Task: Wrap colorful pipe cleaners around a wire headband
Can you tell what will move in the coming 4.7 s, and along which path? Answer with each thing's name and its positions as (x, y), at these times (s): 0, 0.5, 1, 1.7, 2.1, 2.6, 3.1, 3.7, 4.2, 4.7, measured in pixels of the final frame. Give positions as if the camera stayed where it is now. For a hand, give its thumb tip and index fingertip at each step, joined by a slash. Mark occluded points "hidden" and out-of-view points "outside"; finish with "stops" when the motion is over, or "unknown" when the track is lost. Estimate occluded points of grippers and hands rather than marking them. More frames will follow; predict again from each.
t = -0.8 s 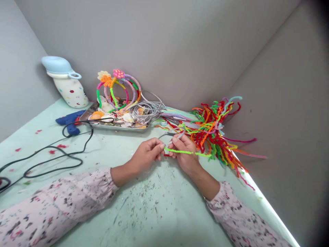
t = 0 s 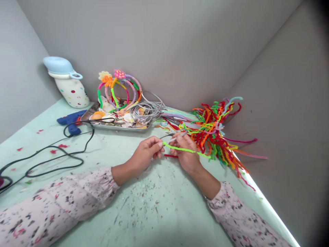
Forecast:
lime green pipe cleaner: (185, 150) (184, 144) (185, 143) (186, 144) (187, 145) (187, 145) (184, 139) (177, 133) (175, 134) (173, 137)
right hand: (178, 136)/(175, 137) (166, 146)/(166, 143) (167, 144)/(167, 144) (168, 144)/(166, 143) (169, 145)/(166, 144) (169, 145)/(167, 146) (168, 143)/(168, 140) (167, 144)/(168, 145) (168, 144)/(169, 145) (170, 143)/(170, 144)

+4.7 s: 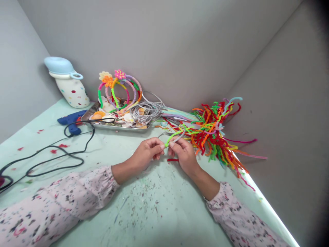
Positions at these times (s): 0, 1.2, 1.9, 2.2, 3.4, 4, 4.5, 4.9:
wire headband partly wrapped in pale lilac: (175, 140) (175, 142) (178, 147) (179, 148) (174, 139) (174, 138) (175, 130) (175, 128)
lime green pipe cleaner: (173, 137) (171, 142) (170, 142) (175, 134) (169, 127) (170, 125) (170, 121) (169, 118)
left hand: (166, 147)/(164, 150) (168, 149)/(163, 152) (169, 151)/(167, 153) (169, 152)/(168, 154) (166, 147)/(165, 148) (166, 145)/(165, 145) (167, 133)/(168, 138) (168, 138)/(168, 137)
right hand: (170, 143)/(170, 144) (171, 140)/(166, 143) (174, 135)/(169, 138) (174, 136)/(169, 137) (172, 140)/(170, 142) (176, 138)/(173, 138) (179, 126)/(176, 135) (175, 127)/(174, 135)

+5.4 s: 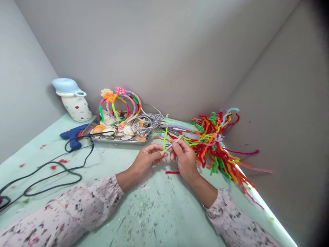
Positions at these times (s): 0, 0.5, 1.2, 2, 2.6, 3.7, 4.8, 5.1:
lime green pipe cleaner: (167, 132) (165, 133) (165, 137) (178, 145) (183, 148) (185, 148) (182, 147) (182, 146)
left hand: (165, 153)/(165, 150) (164, 152)/(163, 150) (165, 150)/(164, 156) (167, 152)/(166, 158) stops
right hand: (174, 143)/(171, 145) (173, 142)/(172, 147) (174, 144)/(171, 148) (172, 145)/(171, 149) (173, 144)/(171, 148) (176, 144)/(173, 146) (169, 151)/(171, 155) (169, 151)/(171, 156)

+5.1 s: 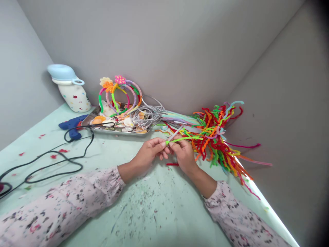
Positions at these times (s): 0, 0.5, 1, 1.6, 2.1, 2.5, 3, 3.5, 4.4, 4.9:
lime green pipe cleaner: (184, 138) (183, 138) (182, 137) (181, 137) (180, 137) (173, 132) (172, 132) (172, 133) (172, 136) (173, 136)

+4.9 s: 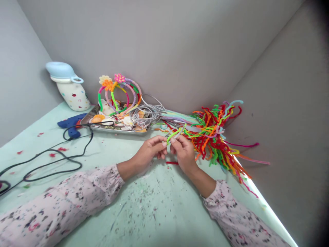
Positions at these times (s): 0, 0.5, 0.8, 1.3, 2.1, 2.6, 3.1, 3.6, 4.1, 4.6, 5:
lime green pipe cleaner: (172, 134) (173, 134) (170, 134) (169, 130) (169, 128) (169, 126) (169, 125) (169, 124) (172, 127) (170, 130) (172, 132)
right hand: (172, 139)/(173, 146) (173, 137)/(177, 140) (172, 139)/(169, 134) (174, 137)/(171, 139) (172, 137)/(171, 144) (174, 138)/(172, 138) (173, 137)/(172, 141) (178, 134)/(177, 139) (178, 134)/(177, 140) (176, 135)/(176, 141) (176, 136)/(176, 141)

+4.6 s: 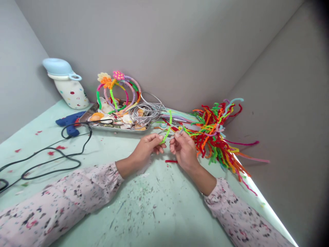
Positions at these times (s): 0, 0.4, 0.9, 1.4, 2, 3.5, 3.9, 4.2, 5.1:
lime green pipe cleaner: (169, 128) (171, 131) (181, 142) (182, 145) (182, 147) (182, 139) stops
right hand: (176, 133)/(176, 139) (176, 134)/(176, 139) (176, 134)/(177, 139) (175, 134)/(175, 137) (176, 134)/(176, 138) (167, 139)/(166, 139) stops

